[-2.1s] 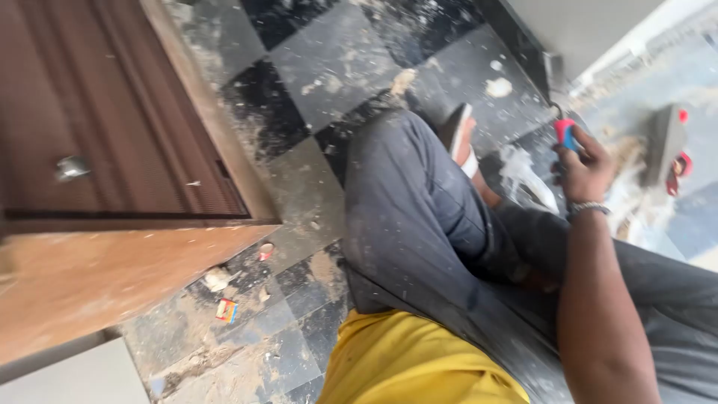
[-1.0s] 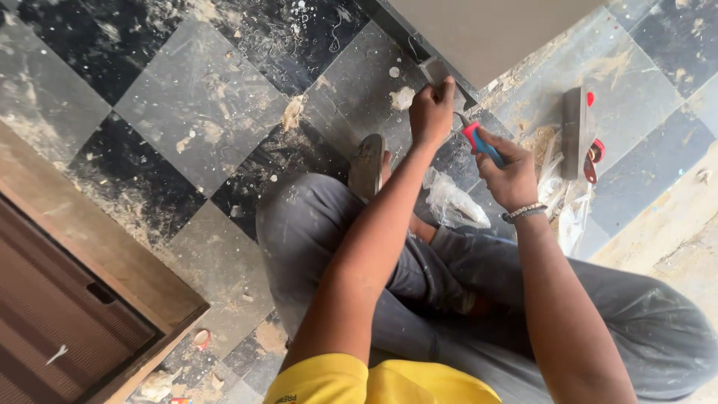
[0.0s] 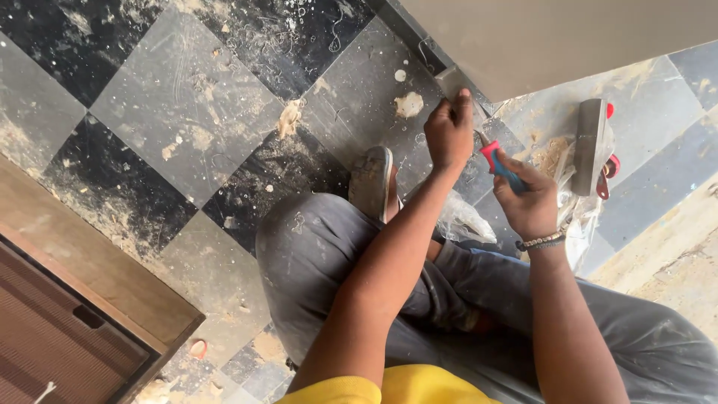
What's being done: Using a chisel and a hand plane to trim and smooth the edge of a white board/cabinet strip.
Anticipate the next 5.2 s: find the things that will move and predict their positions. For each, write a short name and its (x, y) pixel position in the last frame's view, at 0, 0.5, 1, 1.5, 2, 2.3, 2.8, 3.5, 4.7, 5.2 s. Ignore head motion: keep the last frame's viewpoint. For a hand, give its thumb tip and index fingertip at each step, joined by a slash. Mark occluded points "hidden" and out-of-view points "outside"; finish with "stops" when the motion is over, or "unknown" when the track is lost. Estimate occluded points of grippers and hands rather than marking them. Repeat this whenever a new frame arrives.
chisel with blue and red handle: (484, 139) (484, 134) (467, 126) (470, 125) (474, 123) (469, 130) (474, 122) (470, 116) (458, 106) (467, 131)
left hand: (466, 93)/(469, 111) (463, 80)/(465, 90) (450, 76)/(452, 93) (446, 74)/(456, 92) (447, 74)/(457, 86) (445, 76)/(453, 102) (446, 76)/(454, 98) (443, 69)/(450, 96) (427, 65)/(437, 82) (436, 79)/(448, 101)
right hand: (496, 179)/(499, 157) (491, 166)/(493, 146) (482, 162)/(485, 141) (489, 161)/(490, 137) (495, 170)/(504, 150) (489, 170)/(498, 149) (491, 165)/(498, 144) (489, 163)/(497, 143) (475, 154)/(482, 134) (485, 168)/(492, 146)

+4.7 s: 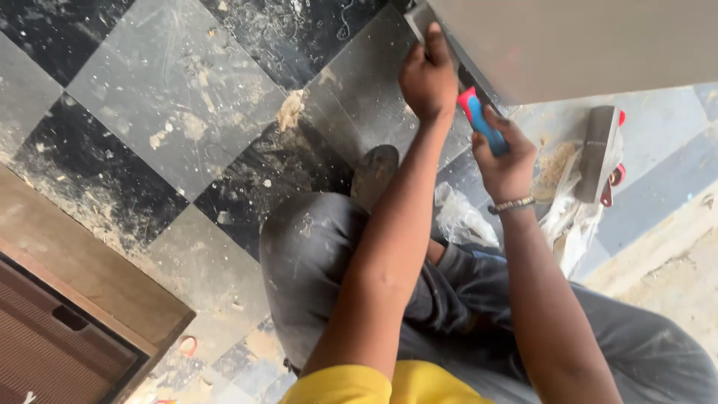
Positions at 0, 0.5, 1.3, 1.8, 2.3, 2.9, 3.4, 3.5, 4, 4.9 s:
chisel with blue and red handle: (461, 88) (468, 115) (484, 102) (481, 104) (472, 95) (474, 92) (473, 96) (466, 87) (465, 84) (462, 78)
left hand: (434, 39)/(439, 61) (442, 56)/(450, 82) (458, 52)/(464, 69) (453, 54)/(461, 68) (446, 48)/(452, 65) (451, 38)/(455, 64) (452, 42)/(449, 76) (448, 33)/(443, 70) (443, 33)/(440, 68) (445, 23)/(436, 61)
right hand: (474, 141)/(483, 119) (483, 156)/(493, 133) (502, 147)/(512, 128) (498, 146)/(507, 126) (490, 144)/(498, 122) (490, 137)/(499, 114) (491, 135)/(495, 107) (487, 134)/(492, 106) (490, 138)/(495, 112) (483, 134)/(487, 105)

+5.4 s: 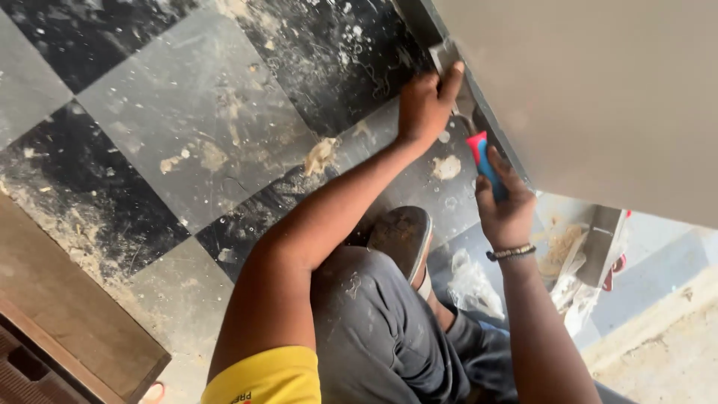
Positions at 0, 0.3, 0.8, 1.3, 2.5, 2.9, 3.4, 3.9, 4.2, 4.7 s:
chisel with blue and red handle: (471, 128) (464, 116) (460, 110) (445, 106) (468, 160) (513, 193) (508, 184) (495, 166) (507, 190) (490, 164)
left hand: (459, 62)/(446, 95) (455, 57)/(431, 93) (446, 49)/(434, 85) (439, 43)/(420, 82) (449, 100)/(433, 137) (506, 137)/(483, 168) (505, 130)/(479, 164) (490, 115)/(472, 151) (494, 127)/(474, 159) (478, 99)/(461, 133)
right hand: (481, 176)/(491, 151) (476, 168)/(487, 141) (472, 162)/(480, 134) (460, 154)/(469, 126) (483, 207)/(491, 178) (519, 240)/(532, 215) (518, 227)/(528, 204) (512, 217)/(521, 193) (513, 231)/(522, 205) (497, 207)/(506, 179)

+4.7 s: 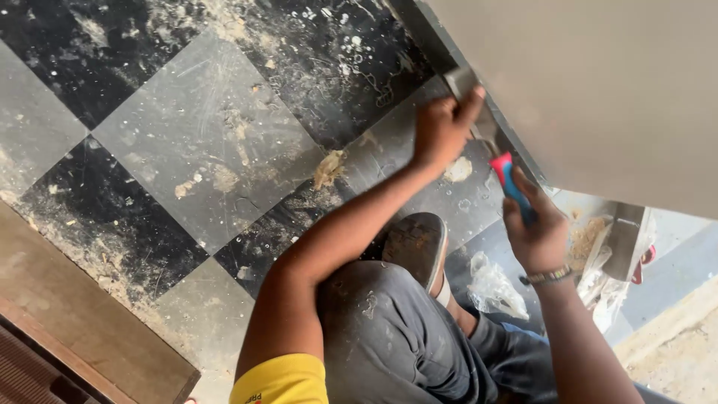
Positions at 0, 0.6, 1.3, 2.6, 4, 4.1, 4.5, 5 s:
chisel with blue and red handle: (495, 151) (469, 131) (418, 57) (405, 66) outside outside (595, 253) (466, 165)
left hand: (476, 87)/(462, 123) (449, 62)/(441, 100) outside/(398, 41) outside/(345, 6) (514, 161)/(510, 123) (550, 224)/(532, 192) (517, 271)/(521, 242) (432, 177)/(398, 165)
right hand: (505, 195)/(513, 166) (483, 173)/(489, 142) (447, 116)/(450, 84) (430, 126)/(435, 87) (664, 350)/(692, 313) (651, 327)/(658, 295) (591, 251)/(568, 235) (508, 175)/(486, 178)

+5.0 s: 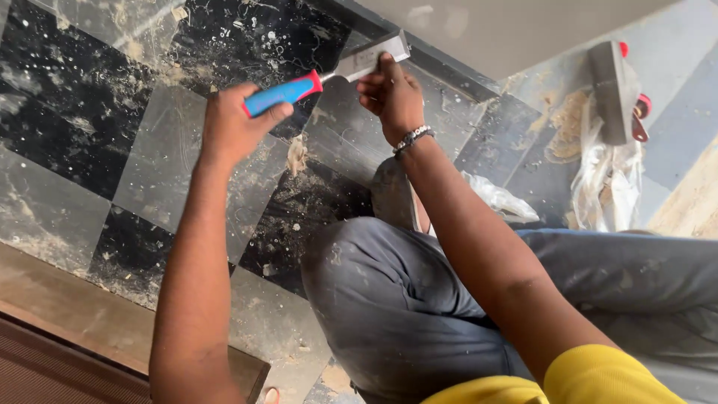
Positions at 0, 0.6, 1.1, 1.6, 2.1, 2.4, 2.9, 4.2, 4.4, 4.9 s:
chisel with blue and red handle: (330, 75) (339, 75) (360, 84) (405, 108) (457, 127) (423, 141) (450, 96) (366, 88) stops
left hand: (293, 109)/(258, 118) (295, 91)/(273, 80) (314, 91)/(288, 81) (369, 153)/(341, 142) (403, 59)/(397, 77) (421, 81)/(418, 100) (435, 70)/(434, 84) (351, 109)/(318, 103) (349, 111)/(317, 105) (334, 109)/(315, 97)
right hand: (390, 54)/(378, 71) (406, 68)/(386, 94) (425, 77)/(403, 95) (430, 91)/(419, 96) (455, 92)/(451, 100) (423, 102)/(419, 116) (445, 83)/(451, 109) (424, 64)/(410, 69) (424, 68)/(414, 64) (428, 68)/(418, 61)

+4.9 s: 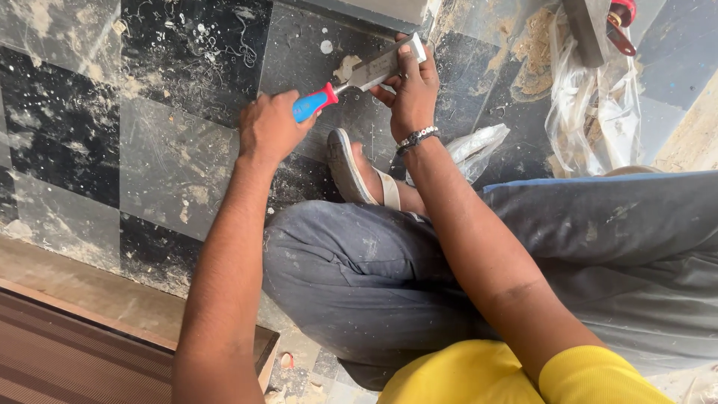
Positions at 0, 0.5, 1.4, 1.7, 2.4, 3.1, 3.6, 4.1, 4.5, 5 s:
chisel with blue and red handle: (341, 88) (348, 91) (363, 95) (356, 106) (358, 97) (364, 106) (354, 84) (346, 81) (362, 99) (344, 100)
left hand: (316, 115)/(295, 106) (319, 122)/(303, 117) (334, 130)/(319, 123) (341, 133)/(319, 140) (343, 121)/(317, 126) (353, 134)/(331, 143) (336, 109)/(302, 112) (335, 108)/(295, 104) (353, 125)/(314, 129) (336, 128)/(298, 134)
right hand: (407, 46)/(398, 38) (410, 39)/(399, 33) (423, 41)/(410, 37) (416, 51)/(403, 49) (421, 48)/(406, 49) (417, 39)/(403, 45) (424, 50)/(409, 55) (418, 46)/(403, 50) (420, 39)/(402, 48) (409, 55)/(389, 57)

